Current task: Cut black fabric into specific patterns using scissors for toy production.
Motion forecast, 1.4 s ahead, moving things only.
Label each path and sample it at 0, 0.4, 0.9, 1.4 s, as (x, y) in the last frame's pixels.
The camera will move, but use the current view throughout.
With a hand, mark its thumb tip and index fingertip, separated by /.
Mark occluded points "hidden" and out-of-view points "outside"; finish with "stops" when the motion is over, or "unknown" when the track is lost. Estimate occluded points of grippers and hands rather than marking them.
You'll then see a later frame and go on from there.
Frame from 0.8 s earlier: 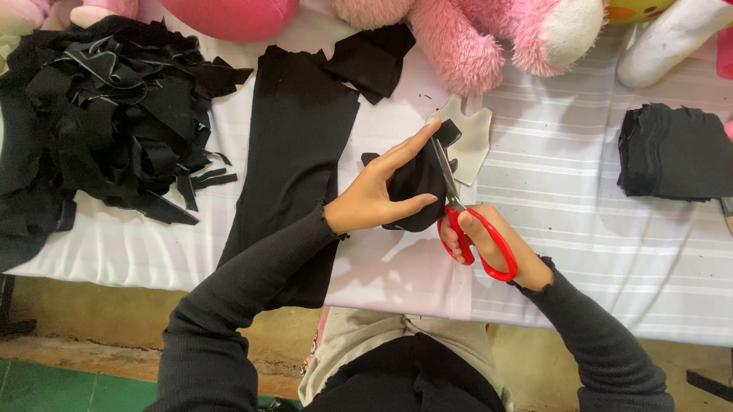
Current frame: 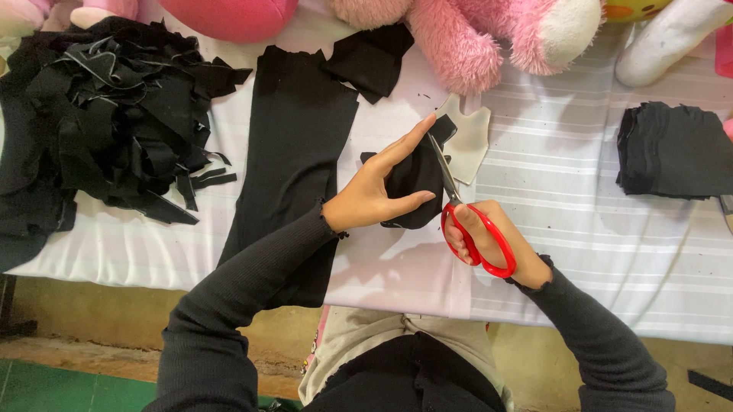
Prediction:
small black fabric piece: (415, 177) (415, 176) (416, 192) (417, 193)
left hand: (433, 195)/(431, 115) (434, 196)/(431, 112) (440, 213)/(432, 117) (442, 215)/(434, 119)

